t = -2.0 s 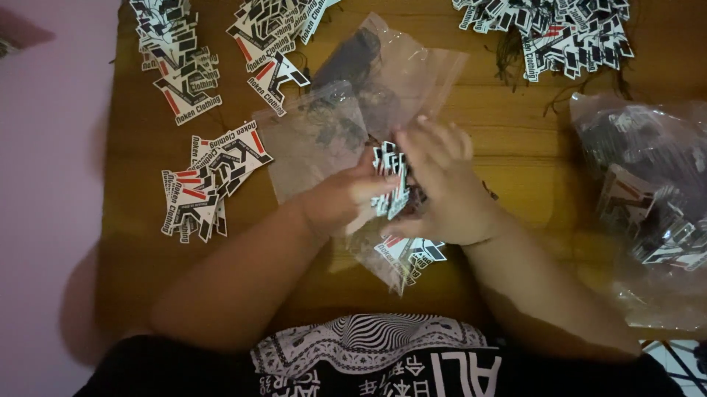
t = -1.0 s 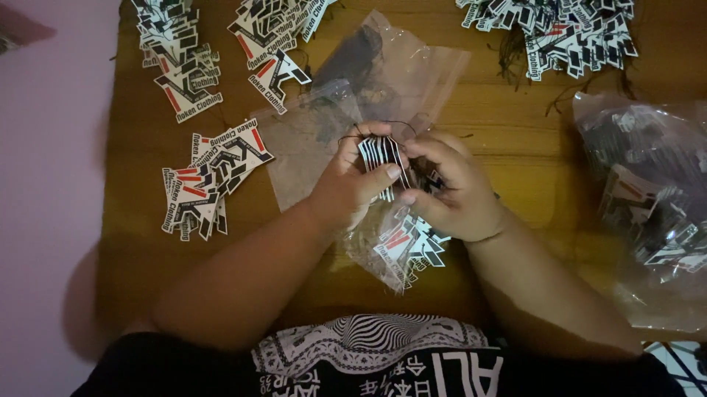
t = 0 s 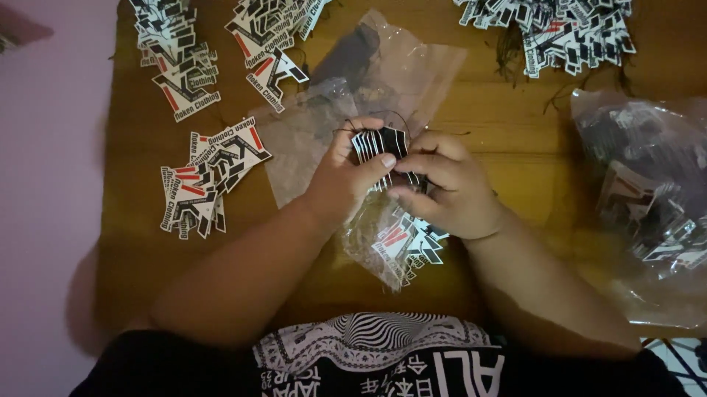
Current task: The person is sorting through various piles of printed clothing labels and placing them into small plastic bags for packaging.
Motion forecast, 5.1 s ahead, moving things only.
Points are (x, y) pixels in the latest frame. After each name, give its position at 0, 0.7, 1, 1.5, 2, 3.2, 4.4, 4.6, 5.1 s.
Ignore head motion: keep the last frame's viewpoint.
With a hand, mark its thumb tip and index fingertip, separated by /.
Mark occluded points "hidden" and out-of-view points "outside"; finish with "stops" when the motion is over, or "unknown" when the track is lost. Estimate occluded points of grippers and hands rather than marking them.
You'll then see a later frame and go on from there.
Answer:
stack of printed clothing tags with black strings: (383, 157) (383, 157) (383, 155) (384, 155) (386, 154) (388, 159) (396, 195) (395, 195) (391, 164)
left hand: (388, 160)/(376, 126) (386, 158)/(374, 123) (388, 155)/(377, 121) (389, 160)/(378, 122) (391, 162)/(381, 122) (381, 165)/(381, 125) (419, 207)/(416, 132) (412, 202)/(413, 143) (399, 142)/(404, 123)
right hand: (390, 187)/(395, 165) (389, 189)/(394, 169) (402, 179)/(396, 165) (395, 189)/(397, 177) (396, 186)/(398, 176) (396, 193)/(394, 179) (384, 206)/(388, 162) (380, 209)/(387, 163) (384, 202)/(402, 131)

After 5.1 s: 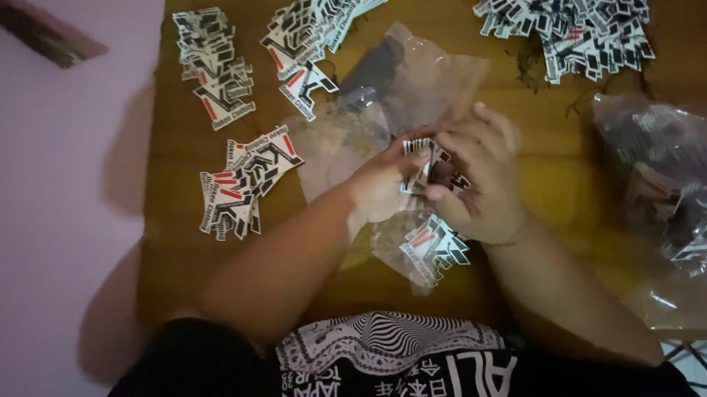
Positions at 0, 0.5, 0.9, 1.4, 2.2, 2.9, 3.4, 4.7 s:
stack of printed clothing tags with black strings: (423, 167) (416, 161) (410, 157) (404, 152) (398, 148) (403, 158) (395, 150) (395, 146)
single Noken Clothing tag: (306, 87) (299, 84) (306, 85) (305, 68) (407, 154) (409, 158) (395, 149) hidden
left hand: (429, 146)/(432, 129) (405, 131)/(409, 123) (409, 129)/(416, 127) (406, 132)/(421, 132) (399, 137)/(422, 127) (393, 145)/(418, 149) (385, 150)/(412, 145) (394, 134)/(413, 132)
right hand: (421, 201)/(437, 136) (298, 75)/(321, 66) (334, 78)/(336, 77) (316, 76)/(330, 70) (425, 138)/(429, 147) (533, 4)/(499, 27) (411, 160)/(403, 121) (384, 151)/(388, 81)

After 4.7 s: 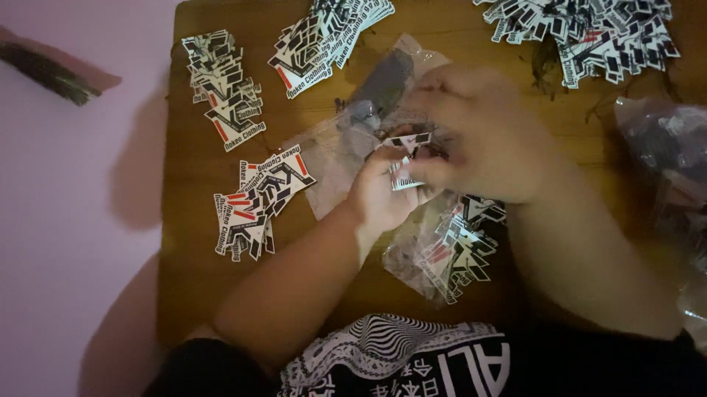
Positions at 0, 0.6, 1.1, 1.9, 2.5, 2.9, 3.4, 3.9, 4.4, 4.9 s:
stack of printed clothing tags with black strings: (409, 165) (398, 170) (397, 168) (410, 157) (438, 190) (448, 202) (467, 228) (460, 224) (473, 199) (523, 129)
single Noken Clothing tag: (298, 68) (298, 68) (290, 72) (402, 52) (443, 189) hidden hidden hidden hidden hidden
small crinkled clear plastic bag: (418, 251) (418, 251) (418, 251) (418, 251) (418, 251) (418, 251) (418, 251) (418, 251) (418, 251) (426, 283)
left hand: (407, 150)/(426, 146) (412, 149)/(423, 137) (410, 143)/(419, 128) (398, 140)/(421, 139) (442, 182)/(460, 149) (452, 198)/(458, 155) (455, 242)/(478, 191) (449, 225)/(468, 174) (445, 206)/(450, 163) (458, 217)/(464, 209)
right hand: (400, 176)/(401, 103) (306, 87)/(263, 47) (313, 87)/(268, 44) (407, 120)/(396, 26) (432, 238)/(463, 148) (443, 248)/(446, 163) (469, 247)/(449, 223) (462, 247)/(452, 220) (475, 216)/(474, 195) (529, 144)/(530, 126)

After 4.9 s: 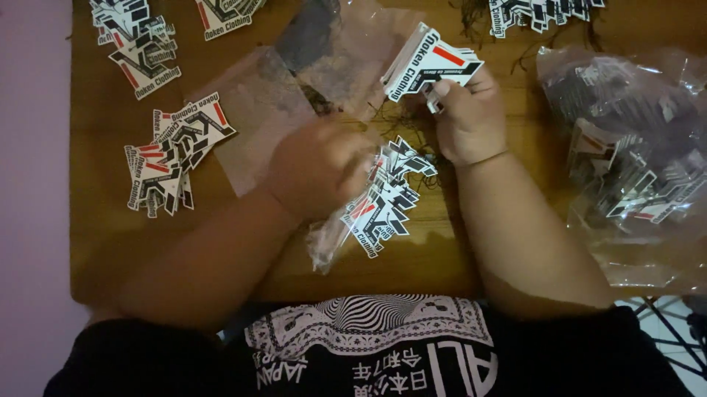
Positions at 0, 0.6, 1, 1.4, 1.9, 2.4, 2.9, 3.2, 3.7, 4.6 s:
stack of printed clothing tags with black strings: (433, 68) (420, 63) (422, 58) (422, 59) (413, 71) (409, 73) (416, 63) (421, 60) (427, 53) (379, 103)
small crinkled clear plastic bag: (331, 226) (328, 230) (325, 165) (325, 198) (323, 168) (310, 178) (318, 98) (342, 103) (335, 87) (323, 73)
flat clear plastic bag: (258, 118) (258, 118) (258, 118) (258, 118) (258, 118) (262, 107) (199, 110) (190, 112) stops
left hand: (364, 158)/(376, 154) (366, 177)/(361, 159) (324, 141)/(305, 114) (309, 162)/(319, 154) (303, 140)/(316, 141) (301, 130)/(299, 129) (362, 110)/(346, 100) (368, 166)/(358, 151) (359, 149)/(351, 129) (311, 104)/(308, 101)
right hand: (437, 84)/(442, 67) (426, 78)/(432, 58) (426, 76)/(433, 54) (427, 76)/(430, 56) (417, 88)/(420, 67) (413, 88)/(415, 66) (420, 82)/(423, 62) (425, 78)/(430, 56) (427, 74)/(436, 49) (374, 125)/(386, 101)

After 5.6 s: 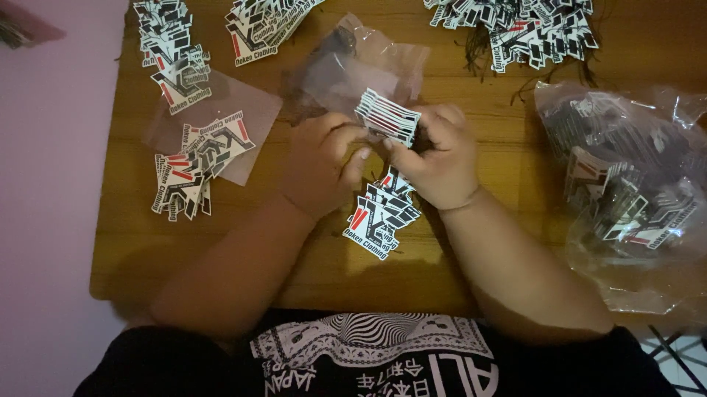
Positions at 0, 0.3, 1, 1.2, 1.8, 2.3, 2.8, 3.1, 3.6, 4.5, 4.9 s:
stack of printed clothing tags with black strings: (387, 118) (385, 120) (381, 126) (392, 118) (364, 132) (359, 126) (355, 129) (349, 124) (352, 127) (359, 126) (367, 132)
small crinkled clear plastic bag: (351, 99) (359, 102) (369, 114) (367, 113) (346, 123) (342, 116) (345, 121) (340, 119) (344, 123) (351, 121) (366, 129)
left hand: (370, 152)/(367, 132) (364, 149)/(364, 134) (340, 147)/(276, 79) (322, 128)/(305, 82) (361, 144)/(353, 127) (364, 132)/(349, 123) (370, 134)/(362, 128) (351, 125)/(350, 123) (360, 137)/(351, 127) (365, 140)/(364, 126) (362, 155)/(374, 141)
right hand: (387, 140)/(402, 115) (377, 140)/(394, 116) (386, 145)/(390, 106) (390, 141)/(393, 118) (372, 148)/(384, 111) (380, 136)/(382, 117) (376, 149)/(381, 126) (373, 149)/(380, 128) (366, 158)/(376, 137) (389, 128)/(385, 113) (400, 124)/(398, 116)

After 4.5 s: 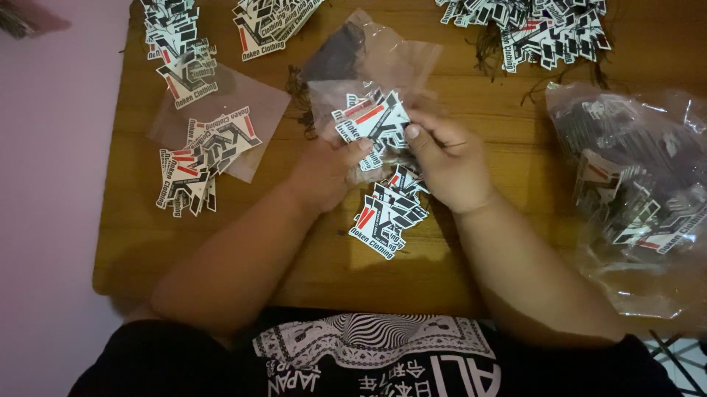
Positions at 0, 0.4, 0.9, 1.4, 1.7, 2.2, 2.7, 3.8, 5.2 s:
stack of printed clothing tags with black strings: (371, 126) (379, 132) (385, 189) (378, 155) (374, 142) (371, 143) (362, 139) (360, 148) (375, 156)
small crinkled clear plastic bag: (362, 121) (378, 130) (379, 196) (386, 140) (375, 114) (370, 112) (355, 111) (349, 115) (383, 144)
left hand: (377, 140)/(375, 126) (374, 156)/(385, 142) (335, 137)/(372, 179) (372, 180)/(371, 142) (384, 169)/(367, 111) (383, 176)/(365, 124) (369, 162)/(354, 117) (378, 183)/(372, 145) (372, 172)/(376, 137)
right hand: (401, 129)/(398, 114) (412, 125)/(411, 117) (400, 169)/(400, 158) (426, 162)/(453, 101) (402, 154)/(403, 129) (429, 151)/(447, 104) (376, 172)/(382, 123) (410, 154)/(405, 114) (397, 169)/(393, 138)

